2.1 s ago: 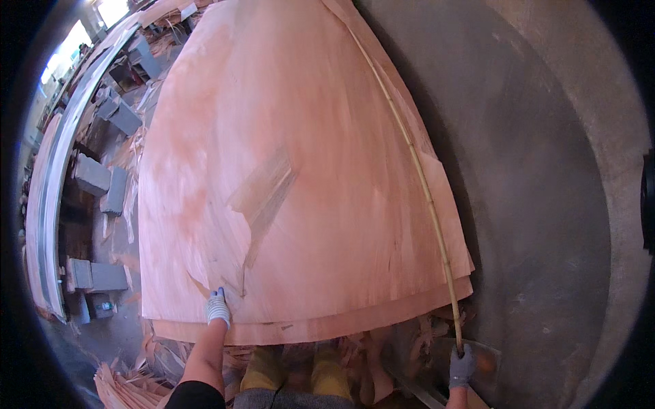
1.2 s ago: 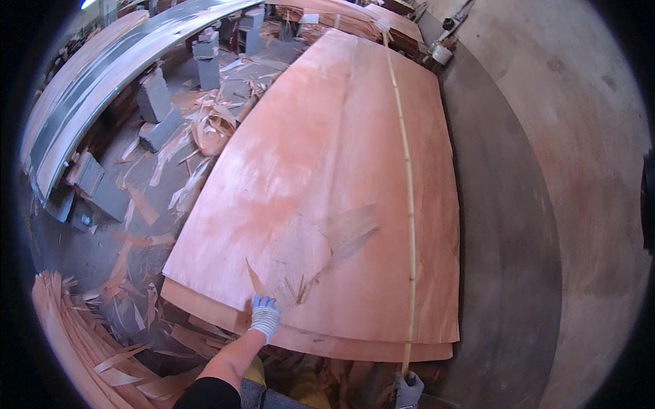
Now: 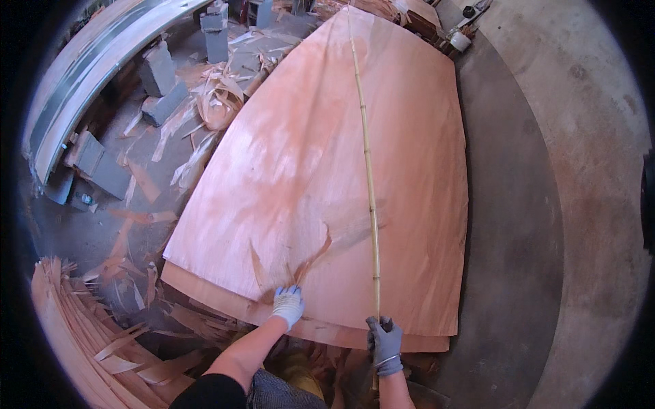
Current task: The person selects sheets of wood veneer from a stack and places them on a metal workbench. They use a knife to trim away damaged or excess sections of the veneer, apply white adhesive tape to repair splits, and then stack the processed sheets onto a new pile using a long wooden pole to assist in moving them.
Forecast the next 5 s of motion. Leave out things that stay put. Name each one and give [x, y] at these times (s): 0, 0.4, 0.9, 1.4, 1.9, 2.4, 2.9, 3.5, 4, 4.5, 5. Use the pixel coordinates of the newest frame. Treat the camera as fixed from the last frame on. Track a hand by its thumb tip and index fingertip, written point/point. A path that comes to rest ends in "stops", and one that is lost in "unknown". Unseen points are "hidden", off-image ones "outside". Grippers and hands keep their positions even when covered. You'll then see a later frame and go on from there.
long bamboo pole: [369, 184] [373, 152] [358, 121] [334, 106] [323, 138] [218, 74] [63, 83] [51, 107] [53, 97] [50, 92] [49, 91]
small dark knife: hidden hidden hidden hidden hidden [235, 280] [62, 207] [64, 152] [67, 143] [55, 190] hidden
bunch of small veneer offcuts: [305, 261] [167, 251] hidden hidden hidden hidden hidden hidden hidden hidden hidden
long torn veneer strip: [102, 70] [102, 70] [102, 70] [102, 70] [102, 70] [102, 70] [102, 70] [102, 70] [102, 72] [114, 71] [79, 187]
left hand: [297, 300]/[294, 289] [141, 317]/[144, 317] [161, 353]/[164, 353] [151, 345]/[155, 350] [167, 373]/[171, 374] [129, 315]/[135, 310] [70, 248]/[72, 232] [29, 220]/[33, 219] unknown
right hand: [369, 319]/[375, 328] [381, 319]/[384, 324] [362, 309]/[363, 314] [335, 276]/[336, 284] [335, 281]/[338, 290] [232, 249]/[236, 259] [60, 186]/[62, 193] [64, 159]/[65, 150] [67, 140]/[69, 140] [62, 174]/[64, 176] unknown

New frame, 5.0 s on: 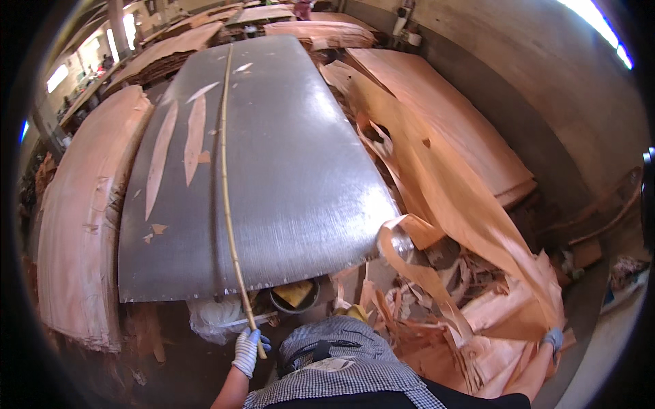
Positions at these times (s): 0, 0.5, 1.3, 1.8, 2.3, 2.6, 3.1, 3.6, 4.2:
long bamboo pole: [224, 179] [216, 186] [186, 223] [119, 276] [64, 284] [68, 314] [51, 303] [48, 289] [46, 285]
small dark knife: hidden hidden hidden [159, 341] [89, 333] [99, 342] [107, 345] [104, 345] [77, 329]
long torn veneer strip: [450, 194] [466, 332] [397, 302] stops
large veneer sheet with holes: [82, 194] [82, 194] [82, 194] [82, 194] [82, 194] [82, 194] [82, 194] [82, 194] [71, 268]
left hand: [257, 332]/[260, 334] [244, 338]/[244, 338] [220, 393]/[223, 388] [160, 405]/[165, 404] [104, 388]/[108, 387] [102, 396]/[107, 398] unknown
right hand: [561, 324]/[561, 326] outside [406, 385]/[413, 385] [151, 338]/[154, 335] [80, 325]/[82, 325] [88, 332]/[91, 333] [100, 333]/[101, 334] [100, 335]/[102, 334] [76, 328]/[77, 327]

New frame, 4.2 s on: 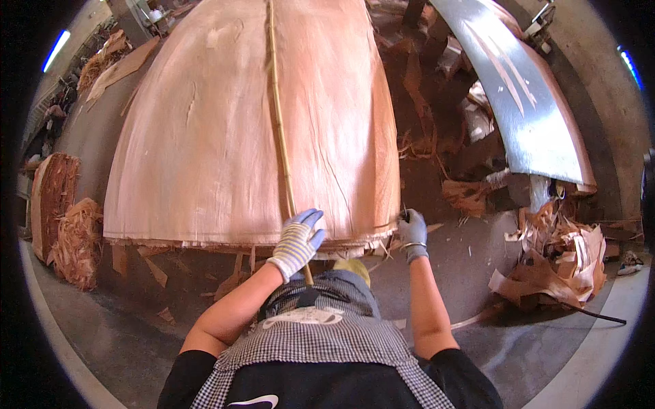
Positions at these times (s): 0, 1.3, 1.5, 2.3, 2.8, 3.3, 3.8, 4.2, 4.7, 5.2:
long bamboo pole: [278, 118] [353, 243] [401, 239] hidden hidden hidden hidden hidden hidden [581, 196]
small dark knife: [405, 216] [299, 266] [354, 257] [506, 293] [560, 241] [588, 213] [591, 195] [591, 199] [587, 197] [583, 195]
large veneer sheet with holes: [256, 118] [190, 135] [192, 123] [358, 101] [497, 103] [546, 118] [554, 117] [557, 117] [554, 113] [552, 105]
left hand: [326, 230]/[323, 212] [214, 260]/[232, 255] [181, 256]/[204, 241] [333, 249]/[335, 241] [468, 185]/[466, 186] [536, 174]/[532, 175] [522, 163]/[518, 162] [529, 180]/[524, 181] [534, 182]/[528, 182] [546, 177]/[542, 182]
right hand: [396, 215]/[397, 212] [291, 197]/[297, 211] [350, 200]/[354, 216] [512, 262]/[513, 264] [562, 219]/[562, 222] [588, 202]/[588, 204] [592, 189]/[592, 192] [591, 191]/[591, 192] [583, 182]/[584, 184] [579, 213]/[578, 215]

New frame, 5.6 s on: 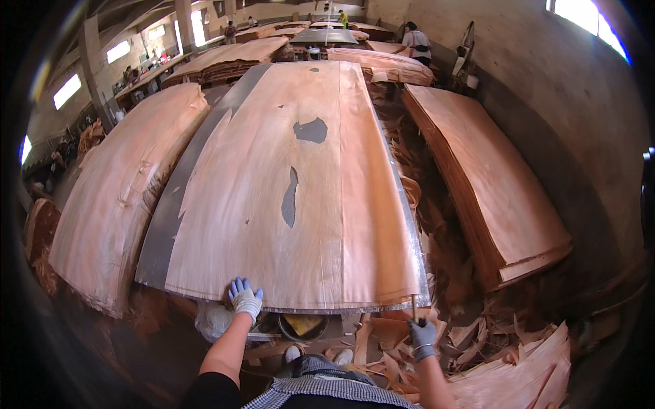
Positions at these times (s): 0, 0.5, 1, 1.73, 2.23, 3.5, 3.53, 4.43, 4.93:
long bamboo pole: [413, 307] [420, 203] [393, 208] [206, 192] [151, 197] stops
small dark knife: [421, 323] [445, 295] [423, 352] [302, 337] [404, 340] [491, 326] [500, 324] hidden hidden
long torn veneer strip: [399, 327] [399, 327] [399, 327] [399, 327] [399, 327] [435, 318] [444, 317] [487, 248] [506, 207]
large veneer sheet with holes: [287, 169] [299, 176] [310, 198] stops
left hand: [258, 293]/[243, 280] [282, 297]/[270, 280] [285, 292]/[273, 274] [207, 288]/[206, 281] [355, 285]/[363, 269] [390, 270]/[393, 254] [390, 270]/[393, 253] [457, 292]/[452, 293] [491, 189]/[501, 191]
right hand: [408, 321]/[410, 324] [439, 294]/[442, 296] [414, 350]/[418, 348] [299, 342]/[299, 333] [402, 342]/[402, 337] [490, 324]/[497, 319] [500, 321]/[506, 316] unknown

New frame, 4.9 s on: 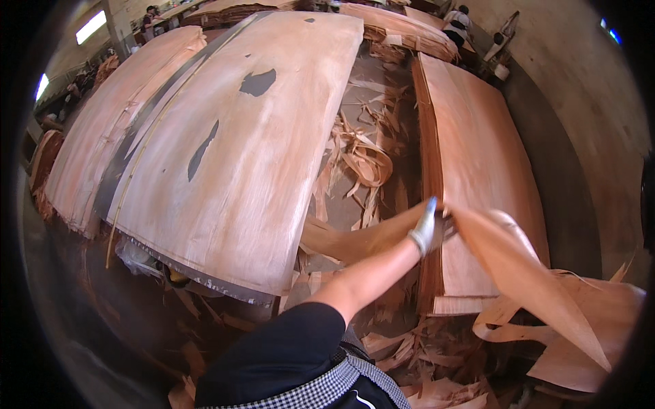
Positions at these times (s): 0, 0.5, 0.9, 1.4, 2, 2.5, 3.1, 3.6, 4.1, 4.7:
small dark knife: hidden [566, 287] [533, 172] [459, 55] [429, 27] [367, 2] [321, 14] [336, 22] [340, 11] [326, 19]
long torn veneer strip: [471, 230] [477, 103] [438, 61] [394, 38] [370, 14] [345, 15] [319, 32] [316, 38] [317, 25] [311, 31]
left hand: [435, 200]/[452, 208] [410, 22]/[421, 27] outside outside outside [286, 6]/[275, 14] [321, 36]/[316, 34] [313, 38]/[304, 38] [314, 38]/[306, 39] [311, 33]/[303, 33]
right hand: [584, 363]/[586, 357] [587, 267]/[587, 264] [539, 152]/[538, 151] [457, 53]/[458, 56] [427, 27]/[427, 28] [367, 3]/[367, 3] [321, 14]/[317, 13] [335, 23]/[336, 23] [331, 11]/[330, 11] [326, 20]/[324, 20]

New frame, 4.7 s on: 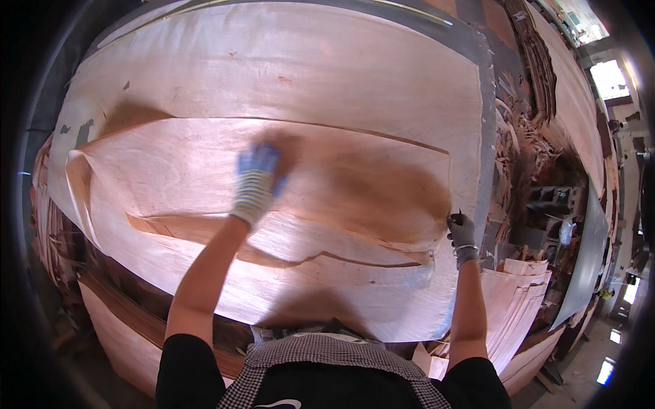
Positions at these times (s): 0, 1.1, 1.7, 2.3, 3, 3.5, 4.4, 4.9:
small dark knife: [457, 219] [314, 198] [379, 155] [434, 213] [443, 150] [458, 167] [440, 366] [363, 394]
long torn veneer strip: [256, 179] [237, 171] [237, 171] [237, 171] [251, 175] [233, 174] [83, 275] [80, 214]
left hand: [283, 176]/[275, 151] [304, 164]/[303, 142] [330, 183]/[326, 160] [330, 182]/[327, 158] [328, 176]/[323, 155] [334, 172]/[331, 153] [230, 280]/[233, 264] [117, 253]/[131, 249]
right hand: [452, 217]/[454, 212] [327, 208]/[322, 199] [386, 160]/[385, 155] [432, 216]/[438, 213] [433, 162]/[443, 157] [446, 175]/[453, 177] [440, 358]/[466, 349] [366, 382]/[380, 386]

